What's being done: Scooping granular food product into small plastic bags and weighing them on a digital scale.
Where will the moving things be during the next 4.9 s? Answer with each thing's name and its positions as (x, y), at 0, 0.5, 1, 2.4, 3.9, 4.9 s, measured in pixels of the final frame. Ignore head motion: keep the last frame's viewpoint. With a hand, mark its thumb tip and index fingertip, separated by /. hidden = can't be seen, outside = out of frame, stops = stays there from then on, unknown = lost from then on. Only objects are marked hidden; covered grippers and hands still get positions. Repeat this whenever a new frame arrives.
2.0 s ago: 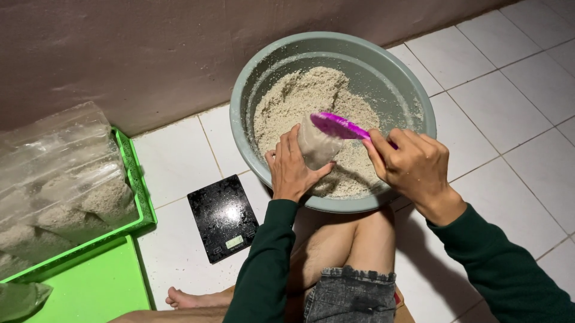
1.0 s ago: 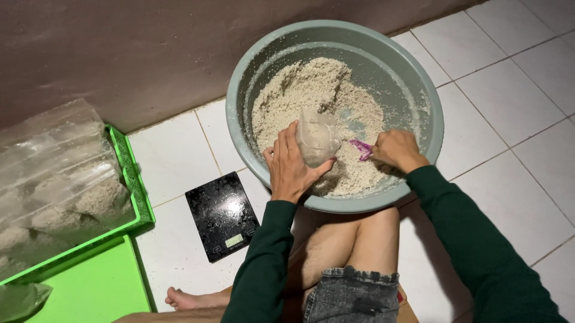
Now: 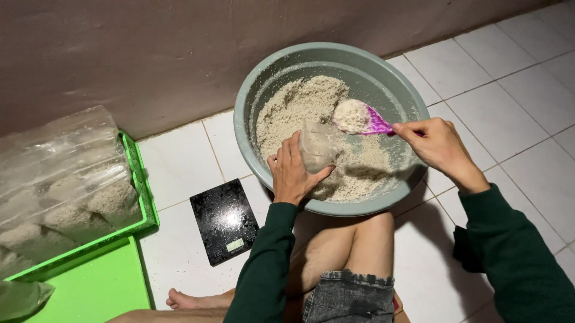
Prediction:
purple plastic scoop: (372, 122) (350, 130) (345, 132) (359, 159) (356, 130) (350, 131)
right hand: (398, 130)/(395, 133) (370, 138)/(374, 138) (369, 141)/(374, 143) (375, 156)/(378, 159) (376, 139)/(376, 135) (377, 143)/(384, 138)

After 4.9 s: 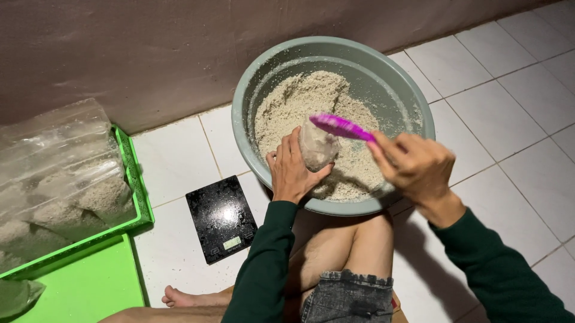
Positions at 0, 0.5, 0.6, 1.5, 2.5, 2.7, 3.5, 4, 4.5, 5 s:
purple plastic scoop: (348, 128) (375, 145) (369, 145) (366, 163) (356, 124) (353, 126) (347, 130) (354, 116) (358, 131) (273, 116)
right hand: (375, 141)/(382, 135) (392, 145)/(394, 149) (388, 142)/(391, 149) (381, 160)/(380, 164) (379, 130)/(374, 129) (373, 135)/(374, 131) (370, 138)/(373, 136) (382, 132)/(384, 127) (377, 138)/(376, 136) (285, 106)/(285, 107)

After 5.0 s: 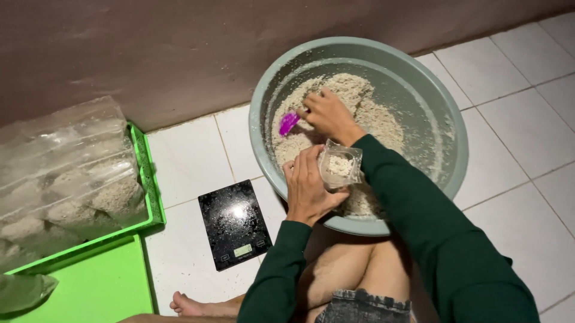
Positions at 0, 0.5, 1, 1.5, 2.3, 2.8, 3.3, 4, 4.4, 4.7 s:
purple plastic scoop: (290, 122) (314, 137) (360, 139) (302, 106) (343, 108) (340, 84) (400, 137) (301, 146) (345, 148) (388, 149)
small clear plastic bag of grains: (341, 166) (337, 164) (338, 166) (328, 161) (333, 158) (331, 161) (332, 160) (331, 168) (328, 162) (333, 163)
left hand: (346, 189)/(323, 146) (346, 188)/(321, 146) (349, 185)/(321, 144) (341, 181)/(310, 142) (343, 179)/(317, 138) (343, 179)/(312, 140) (340, 181)/(316, 141) (349, 184)/(318, 149) (344, 178)/(314, 144) (354, 177)/(320, 145)
right hand: (304, 111)/(304, 113) (331, 135)/(333, 132) (383, 130)/(381, 132) (319, 100)/(316, 98) (358, 103)/(359, 103) (367, 93)/(365, 89) (416, 131)/(422, 137) (311, 150)/(307, 141) (360, 147)/(351, 144) (412, 148)/(401, 143)

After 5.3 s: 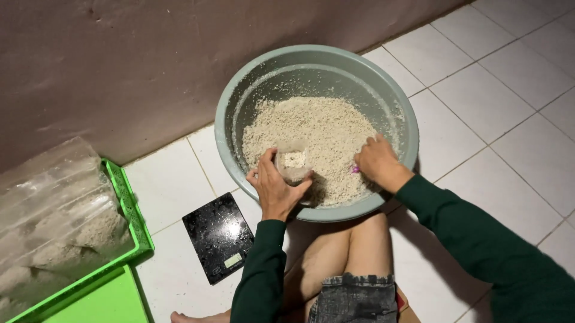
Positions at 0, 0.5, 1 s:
purple plastic scoop: (356, 168) (375, 157) (375, 157)
left hand: (310, 178)/(276, 147) (313, 181)/(286, 144) (283, 157)/(280, 143)
right hand: (363, 161)/(366, 165) (314, 175)/(317, 165) (325, 165)/(325, 158)

